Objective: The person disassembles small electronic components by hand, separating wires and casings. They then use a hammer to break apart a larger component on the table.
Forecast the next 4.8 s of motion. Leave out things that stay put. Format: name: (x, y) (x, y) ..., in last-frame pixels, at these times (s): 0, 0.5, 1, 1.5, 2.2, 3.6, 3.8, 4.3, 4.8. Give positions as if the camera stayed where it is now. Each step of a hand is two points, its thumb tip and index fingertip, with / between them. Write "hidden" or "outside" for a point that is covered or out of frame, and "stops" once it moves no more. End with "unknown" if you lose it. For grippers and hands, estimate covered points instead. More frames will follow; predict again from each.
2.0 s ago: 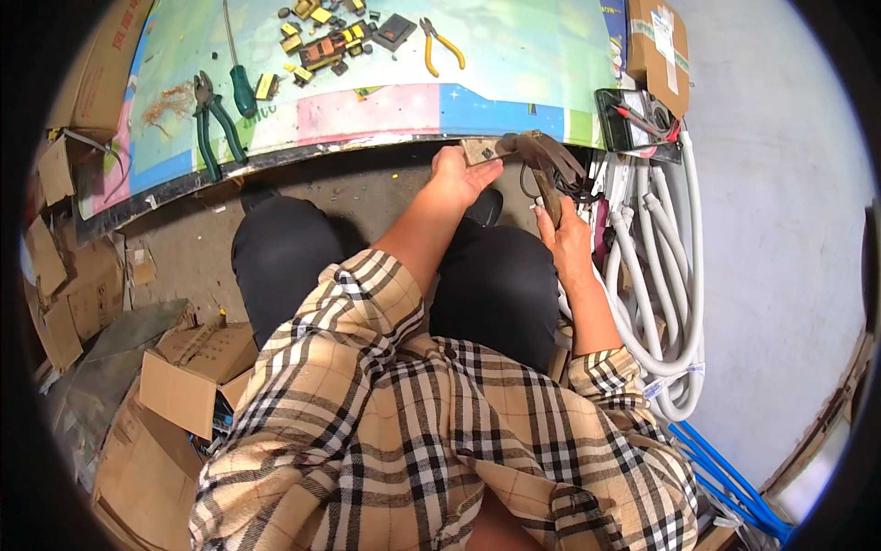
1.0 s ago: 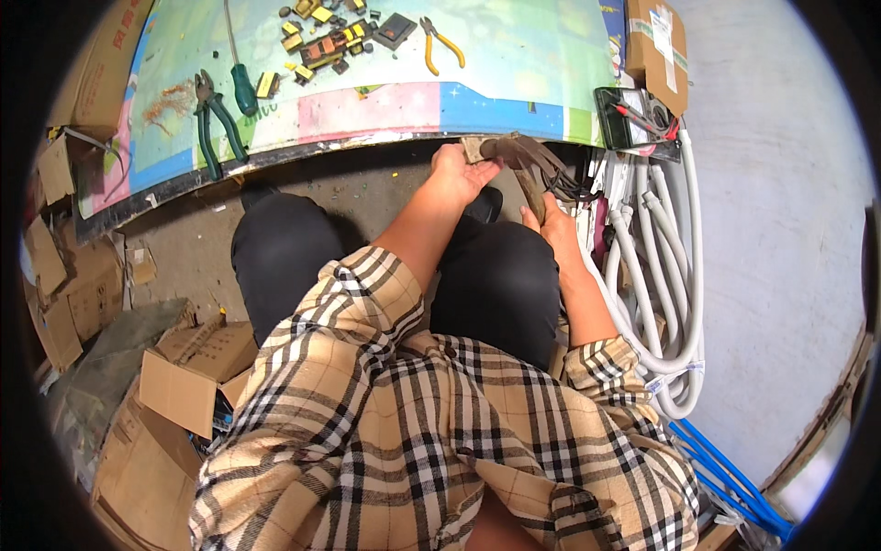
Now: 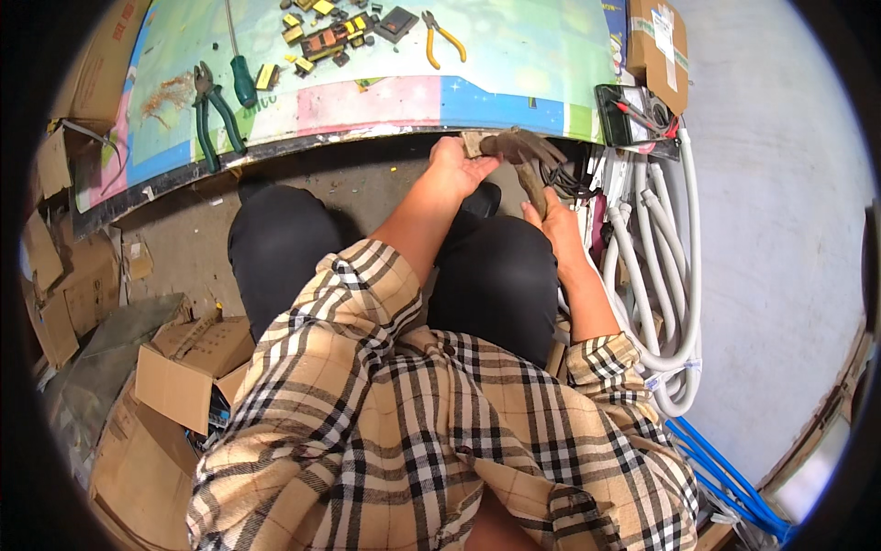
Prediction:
claw hammer with wooden handle: (527, 168) (533, 163) (539, 164) (528, 170) (535, 169) (543, 157) (521, 161) (518, 172) (523, 162)
left hand: (463, 139)/(486, 136) (463, 137)/(485, 131) (460, 135)/(482, 131) (457, 139)/(478, 140) (487, 147)/(479, 137) (464, 134)/(484, 132) stops

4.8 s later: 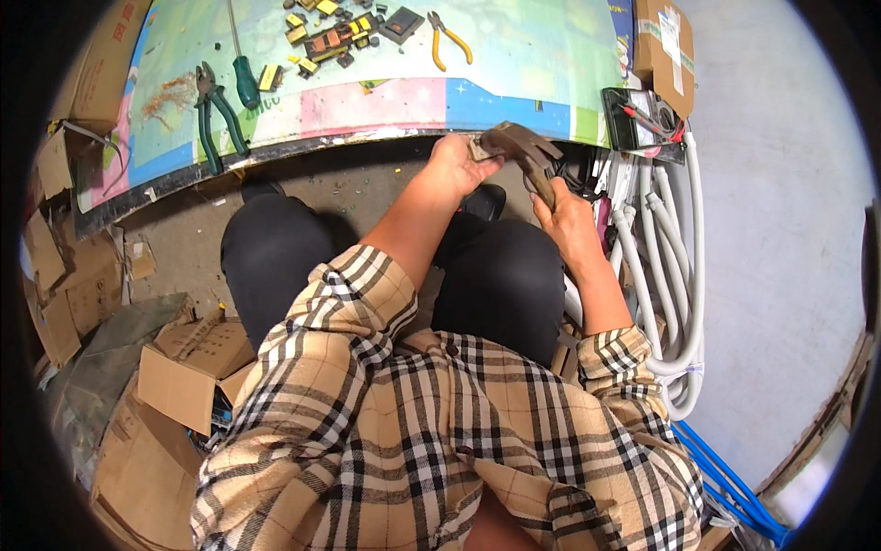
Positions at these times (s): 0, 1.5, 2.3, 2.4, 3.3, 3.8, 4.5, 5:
small dark electronic component: hidden hidden hidden outside (441, 41) (480, 139) (477, 147) hidden
left hand: (467, 131)/(492, 130) (477, 145)/(490, 145) (353, 3)/(346, 1) (355, 3)/outside (451, 55)/(446, 48) (482, 146)/(479, 133) (468, 127)/(489, 129) (470, 122)/(490, 124)
right hand: (537, 195)/(552, 193) (535, 203)/(550, 201) (532, 204)/(541, 200) (533, 205)/(542, 202) (521, 204)/(535, 199) (520, 201)/(537, 203) (523, 199)/(537, 195) (527, 194)/(541, 193)

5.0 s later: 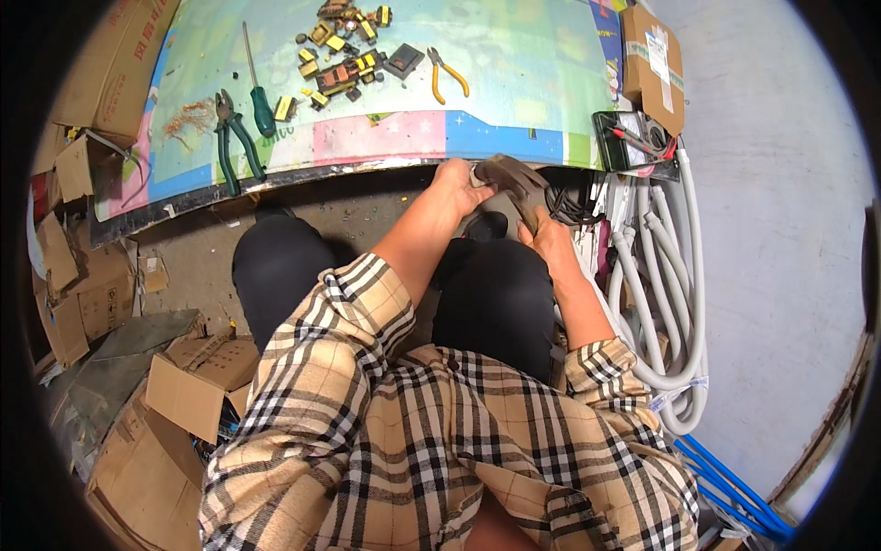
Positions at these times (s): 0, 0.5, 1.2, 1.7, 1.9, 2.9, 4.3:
claw hammer with wooden handle: (519, 193) (517, 195) (525, 203) (535, 184) (536, 186) (537, 188) (499, 196)
left hand: (469, 153)/(487, 154) (471, 157)/(487, 155) (473, 163)/(489, 156) (485, 172)/(484, 169) (483, 179)/(485, 172) (415, 143)/(416, 147) (371, 96)/(364, 83)
right hand: (522, 219)/(536, 217) (522, 224)/(535, 220) (524, 234)/(536, 231) (531, 220)/(546, 218) (533, 221)/(545, 215) (531, 221)/(543, 218) (505, 225)/(522, 219)

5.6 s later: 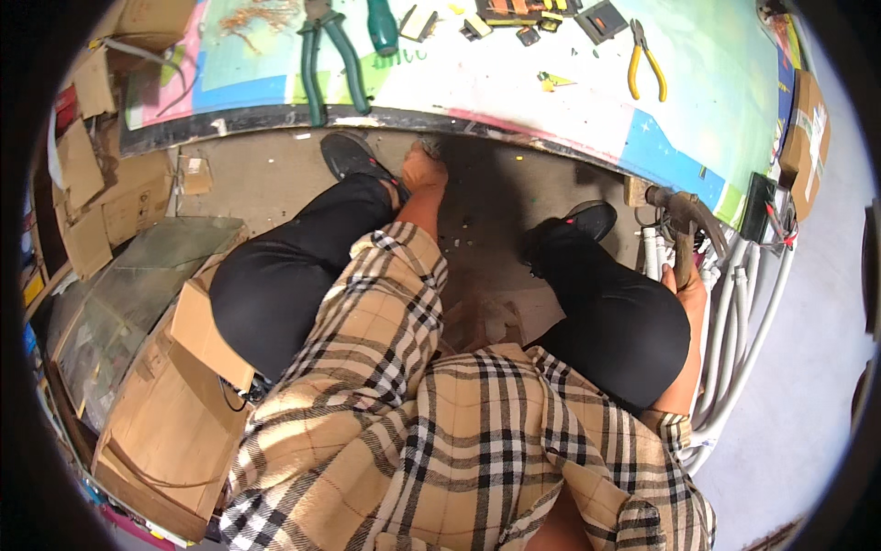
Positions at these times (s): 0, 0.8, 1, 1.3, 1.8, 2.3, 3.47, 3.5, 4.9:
claw hammer with wooden handle: (683, 234) (659, 227) (628, 185) (610, 185) (612, 177) (607, 180) (622, 187) (623, 189) (625, 195)
small dark electronic component: (429, 147) (510, 179) (559, 165) (579, 138) (559, 134) (566, 144) (574, 148) (573, 148) (511, 23)
left hand: (431, 153)/(424, 151) (515, 196)/(509, 186) (563, 171)/(559, 162) (581, 142)/(579, 130) (560, 133)/(554, 122) (563, 133)/(588, 146) (575, 131)/(587, 140) (576, 131)/(586, 140) (506, 35)/(502, 27)
right hand: (666, 267)/(670, 267) (644, 261)/(653, 262) (613, 218)/(623, 220) (593, 216)/(609, 221) (597, 208)/(615, 214) (602, 208)/(617, 209) (611, 219)/(625, 219) stops

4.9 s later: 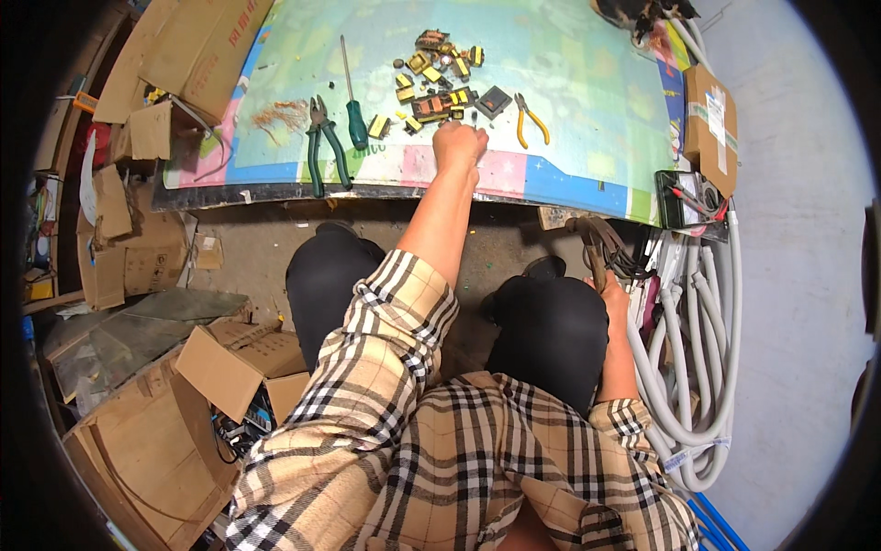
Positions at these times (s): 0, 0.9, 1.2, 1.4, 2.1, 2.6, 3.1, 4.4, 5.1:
claw hammer with wooden handle: (595, 253) (591, 256) (592, 255) (588, 251) (589, 241) (598, 231) (596, 235) (594, 244) (597, 247)
small dark electronic component: hidden (463, 57) (507, 113) (550, 217) (547, 216) (545, 215) (543, 214) hidden hidden
left hand: (472, 129)/(470, 123) (468, 87)/(468, 76) (512, 122)/(505, 119) (551, 220)/(542, 216) (525, 214)/(551, 229) (535, 204)/(552, 210) (535, 204)/(552, 210) (536, 220)/(541, 217) (471, 111)/(459, 108)

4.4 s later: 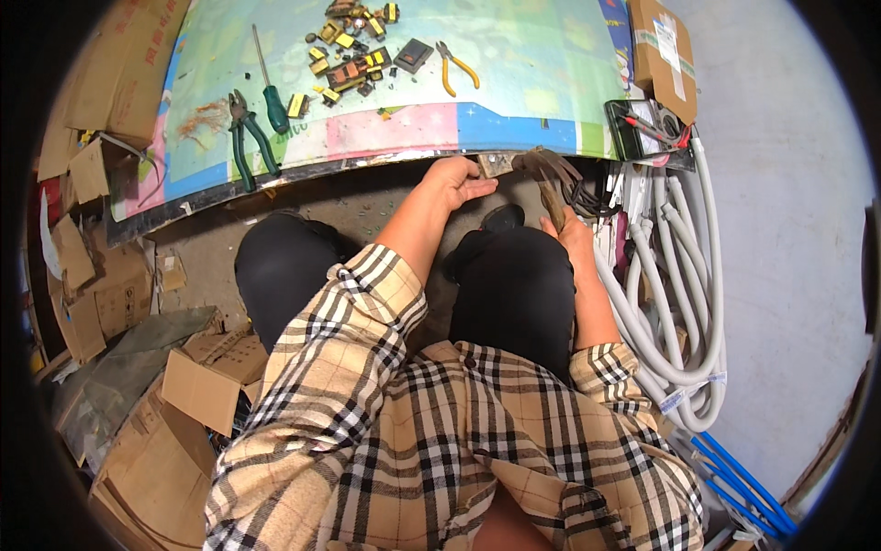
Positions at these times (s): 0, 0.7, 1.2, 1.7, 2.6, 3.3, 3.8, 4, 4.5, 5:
small dark electronic component: hidden hidden hidden (365, 32) hidden (489, 168) (488, 168) (488, 169) (487, 171) hidden
left hand: (482, 170)/(487, 166) (393, 70)/(380, 70) (358, 54)/(341, 56) (383, 43)/(368, 48) (462, 165)/(479, 182) (481, 154)/(498, 154) (481, 155)/(494, 152) (484, 154)/(499, 152) (483, 154)/(493, 157) (490, 170)/(494, 168)

